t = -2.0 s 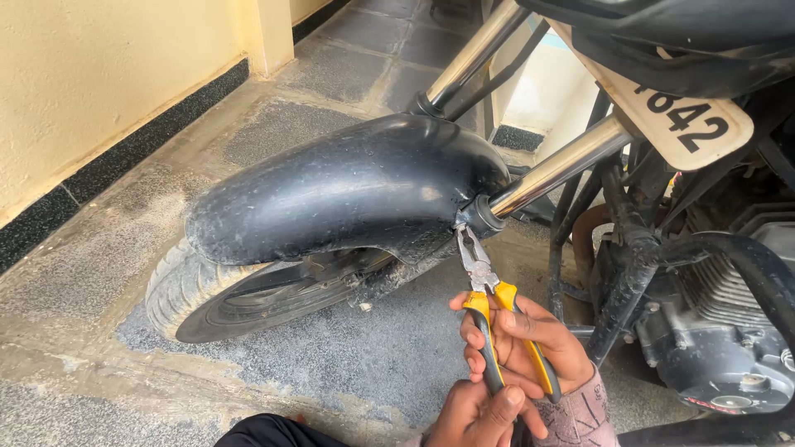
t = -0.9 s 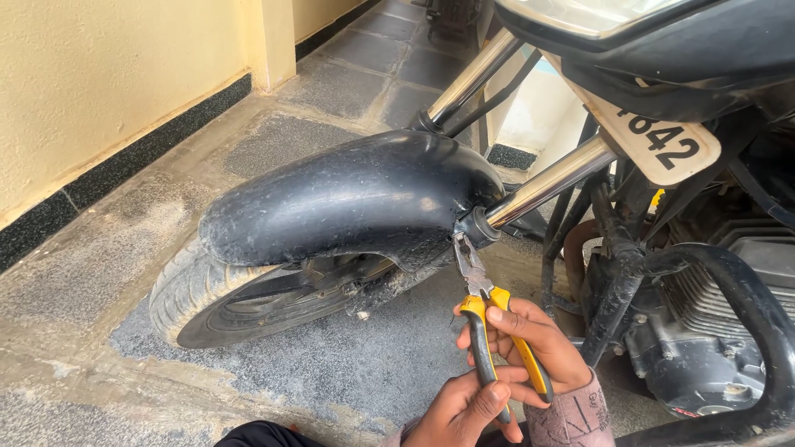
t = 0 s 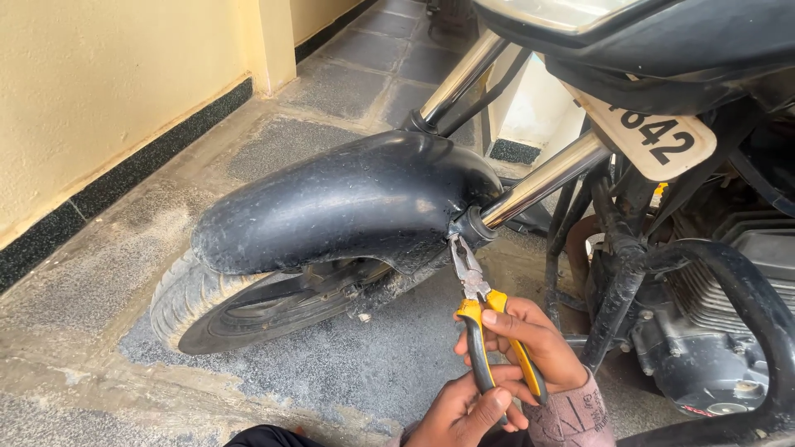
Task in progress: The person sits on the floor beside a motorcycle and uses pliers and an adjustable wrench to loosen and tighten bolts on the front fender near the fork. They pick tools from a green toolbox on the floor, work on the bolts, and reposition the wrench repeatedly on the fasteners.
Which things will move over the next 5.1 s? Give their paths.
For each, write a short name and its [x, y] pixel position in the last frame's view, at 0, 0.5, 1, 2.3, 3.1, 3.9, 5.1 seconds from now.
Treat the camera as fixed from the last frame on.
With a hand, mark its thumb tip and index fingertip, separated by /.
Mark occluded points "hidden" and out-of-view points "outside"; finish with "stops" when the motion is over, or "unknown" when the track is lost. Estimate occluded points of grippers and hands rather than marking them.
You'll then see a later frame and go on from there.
left hand: [500, 391]/[520, 375] [516, 370]/[528, 344] [517, 375]/[517, 336] [509, 331]/[503, 330] [508, 333]/[500, 339] [495, 323]/[497, 305] [512, 289]/[508, 308]
right hand: [491, 310]/[466, 321] [528, 277]/[497, 304] [519, 329]/[512, 306] [514, 331]/[509, 309] [506, 332]/[498, 313] [511, 334]/[508, 311] [491, 381]/[515, 318]

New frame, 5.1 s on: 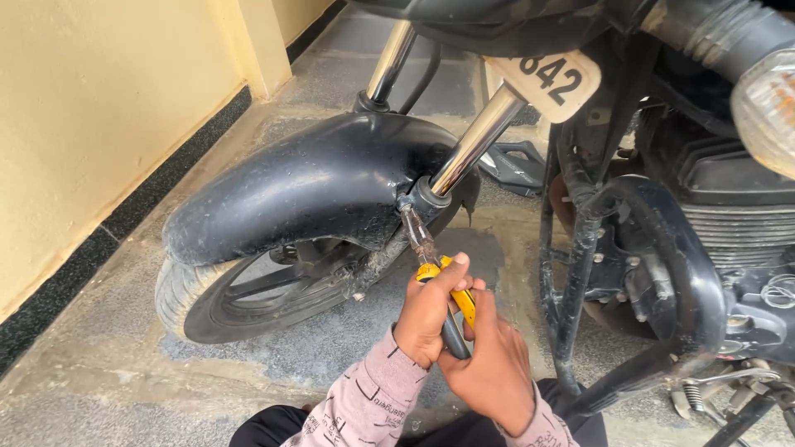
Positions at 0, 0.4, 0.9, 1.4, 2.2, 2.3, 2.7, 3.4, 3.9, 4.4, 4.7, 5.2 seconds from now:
yellow and black handled pliers: [436, 271] [440, 266] [443, 265] [430, 329] outside outside outside outside outside outside outside outside
left hand: [461, 258]/[465, 278] [469, 265]/[466, 271] [468, 261]/[462, 276] [461, 334]/[458, 337] outside outside outside outside outside outside outside outside
right hand: [448, 346]/[469, 286] [451, 343]/[484, 277] [453, 341]/[496, 272] [434, 390]/[471, 335] outside outside outside outside outside outside outside outside

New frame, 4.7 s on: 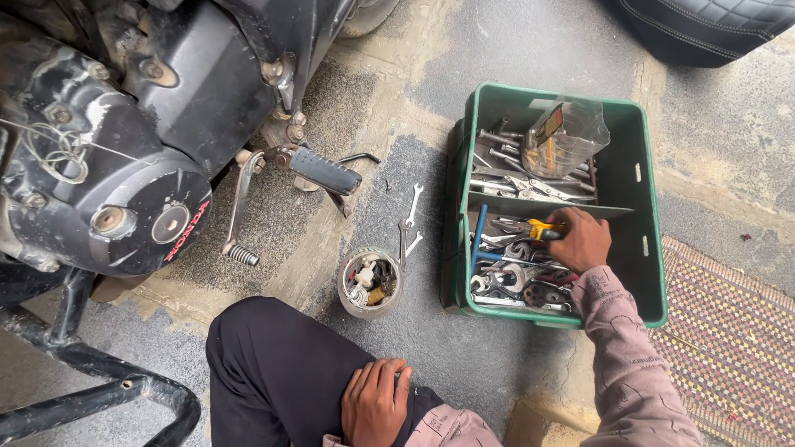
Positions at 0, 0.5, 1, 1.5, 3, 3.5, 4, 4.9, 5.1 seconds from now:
yellow and black handled pliers: [540, 230] [516, 214] stops
left hand: [408, 368]/[401, 365] [404, 372]/[398, 370] [403, 367]/[396, 364] [476, 326]/[505, 302] [475, 334]/[503, 303] [477, 339]/[506, 306] [484, 351]/[508, 315] [461, 369]/[468, 353] [462, 367]/[468, 352]
right hand: [552, 239]/[552, 223] [550, 231]/[548, 214] [554, 229]/[548, 229] [548, 242]/[543, 229] [576, 227]/[591, 244] [542, 287]/[547, 267] [535, 288]/[530, 272] [545, 271]/[542, 259] [551, 273]/[547, 254]

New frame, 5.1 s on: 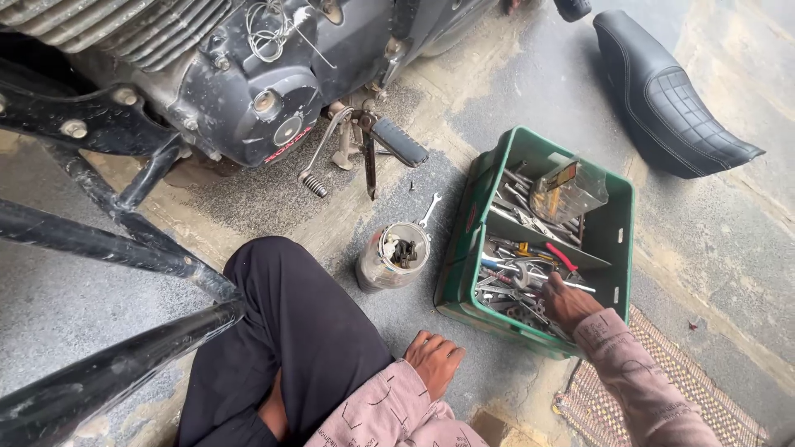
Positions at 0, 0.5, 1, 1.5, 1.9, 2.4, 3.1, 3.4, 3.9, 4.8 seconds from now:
red adjustable water pump pliers: hidden [539, 290] [590, 306] [606, 310] [502, 324] [386, 378] [193, 417] [204, 388] [129, 383] outside
left hand: [452, 363]/[461, 351] [452, 363]/[460, 351] [455, 369]/[464, 355] [474, 365]/[469, 339] [388, 328]/[408, 319] [277, 401]/[294, 398] outside outside/[279, 446] outside/[229, 432] outside/[81, 444]
right hand: [545, 306]/[545, 289] [560, 312]/[561, 298] [603, 300]/[598, 283] [631, 296]/[621, 284] [531, 294]/[521, 291] [409, 360]/[401, 352] [256, 400]/[231, 401] [242, 401]/[230, 400] outside/[119, 435] outside

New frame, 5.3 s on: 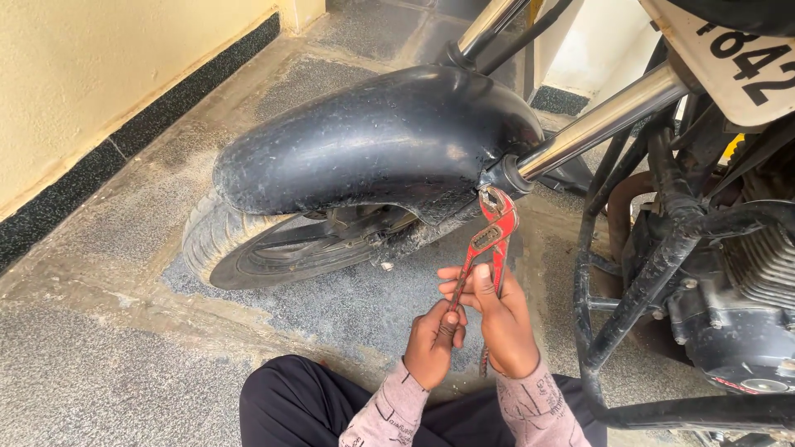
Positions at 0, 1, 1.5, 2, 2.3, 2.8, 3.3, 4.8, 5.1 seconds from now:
left hand: [456, 308]/[462, 324] [470, 323]/[477, 342] [469, 324]/[478, 341] [467, 324]/[478, 341] [468, 328]/[480, 340] [515, 382]/[478, 334] [521, 386]/[480, 328] [524, 354]/[490, 320] [522, 359]/[501, 312]
right hand: [484, 265]/[464, 259] [487, 273]/[464, 262] [486, 273]/[465, 262] [485, 272]/[462, 264] [478, 266]/[453, 274] [484, 262]/[454, 268] [483, 261]/[458, 278] [473, 265]/[472, 285] [474, 269]/[474, 290]

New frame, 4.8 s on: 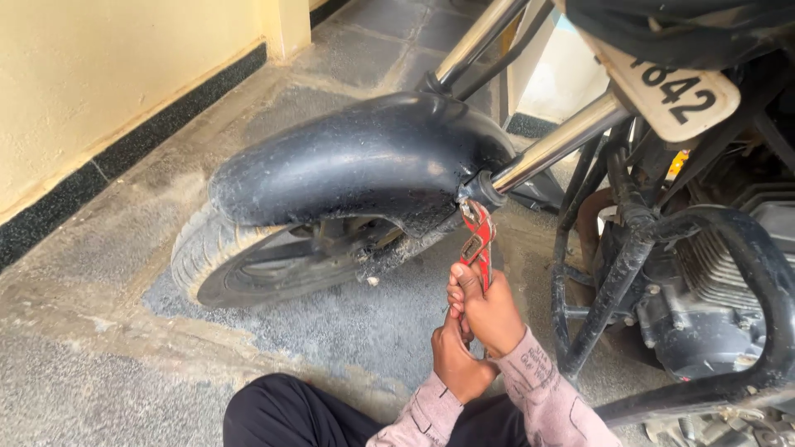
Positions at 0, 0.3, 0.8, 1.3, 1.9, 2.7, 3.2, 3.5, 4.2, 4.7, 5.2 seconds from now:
left hand: [504, 350]/[472, 320] [502, 355]/[482, 313] [496, 361]/[461, 332] [496, 353]/[459, 323] [496, 349]/[465, 318] [505, 348]/[469, 322] [504, 348]/[465, 320] [502, 362]/[468, 326] [493, 360]/[456, 322] [491, 371]/[465, 321] [491, 369]/[460, 324]
right hand: [455, 266]/[453, 286] [455, 271]/[456, 290] [450, 276]/[441, 291] [443, 284]/[435, 279] [447, 271]/[439, 276] [437, 270]/[450, 275] [440, 276]/[451, 284] [439, 279]/[447, 284] [454, 267]/[437, 261] [449, 268]/[431, 265] [457, 265]/[431, 261]

